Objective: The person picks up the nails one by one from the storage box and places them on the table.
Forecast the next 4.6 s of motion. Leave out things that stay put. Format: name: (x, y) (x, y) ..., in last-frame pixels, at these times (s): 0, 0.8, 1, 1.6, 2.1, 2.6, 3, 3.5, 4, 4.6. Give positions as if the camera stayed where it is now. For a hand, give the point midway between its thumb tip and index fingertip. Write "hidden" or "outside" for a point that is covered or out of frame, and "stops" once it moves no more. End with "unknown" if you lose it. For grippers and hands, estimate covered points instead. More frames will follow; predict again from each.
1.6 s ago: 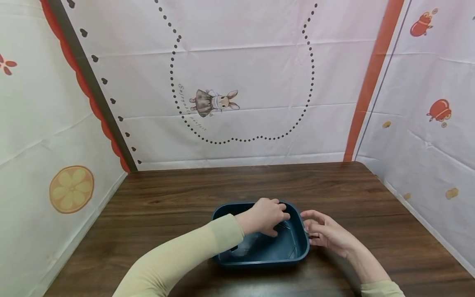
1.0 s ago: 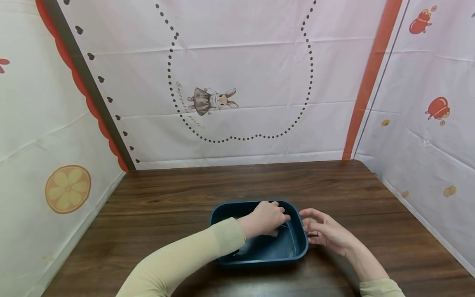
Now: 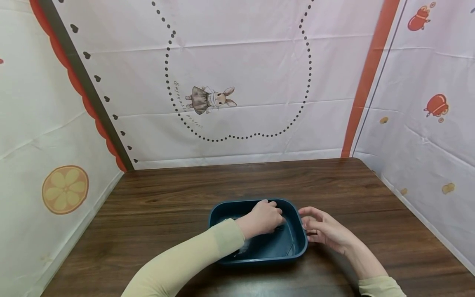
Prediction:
thin metal nail: hidden (280, 228) hidden hidden hidden hidden (255, 195) (238, 189) (218, 187) (196, 204)
left hand: (278, 229) (278, 223) (278, 221) (276, 216) (271, 212) (264, 201) (250, 194) (233, 190) (215, 191) (192, 206)

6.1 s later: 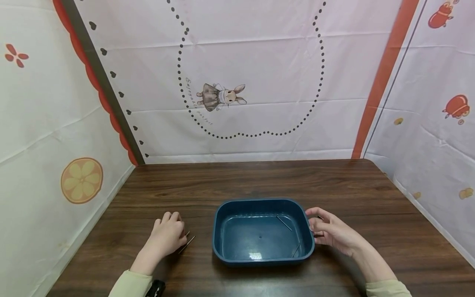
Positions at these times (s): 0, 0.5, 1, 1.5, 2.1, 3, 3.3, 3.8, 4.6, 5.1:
left hand: (179, 240) (180, 241) (180, 241) (181, 241) (178, 240) (183, 212) (190, 203) (210, 182) (258, 178) (284, 188)

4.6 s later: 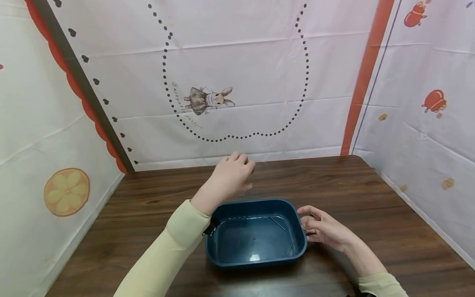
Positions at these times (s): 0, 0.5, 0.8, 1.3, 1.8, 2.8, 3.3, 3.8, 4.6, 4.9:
thin metal nail: (277, 223) (277, 223) (277, 223) hidden hidden hidden hidden hidden (269, 236) (269, 237)
left hand: (248, 180) (274, 189) (281, 203) (287, 222) (285, 230) (282, 230) (279, 227) (275, 229) (271, 233) (270, 232)

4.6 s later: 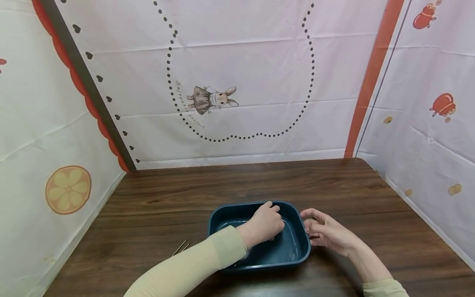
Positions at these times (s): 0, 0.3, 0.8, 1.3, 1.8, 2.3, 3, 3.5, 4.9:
thin metal nail: (272, 238) (271, 239) (271, 237) (271, 227) (261, 207) (250, 187) (220, 184) (202, 193) (180, 228)
left hand: (273, 235) (273, 234) (273, 231) (271, 225) (259, 207) (243, 191) (215, 189) (196, 199) (170, 236)

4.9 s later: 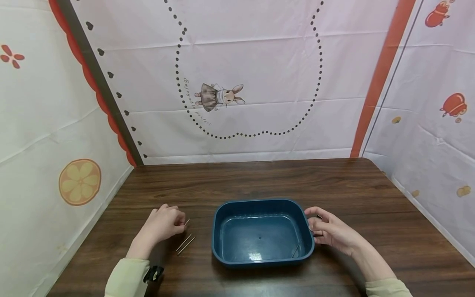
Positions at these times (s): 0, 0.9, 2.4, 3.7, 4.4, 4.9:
thin metal nail: (186, 222) (186, 231) (185, 232) (185, 232) (181, 237) (181, 237)
left hand: (177, 229) (177, 236) (175, 236) (175, 235) (181, 214) (183, 205)

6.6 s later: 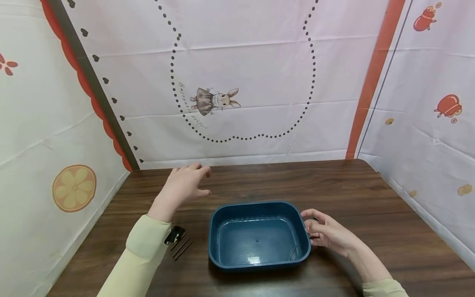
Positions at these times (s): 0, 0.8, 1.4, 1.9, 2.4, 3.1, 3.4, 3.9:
left hand: (206, 186) (243, 191) (262, 201) (276, 210) (284, 220) (289, 234) (287, 241) (289, 250)

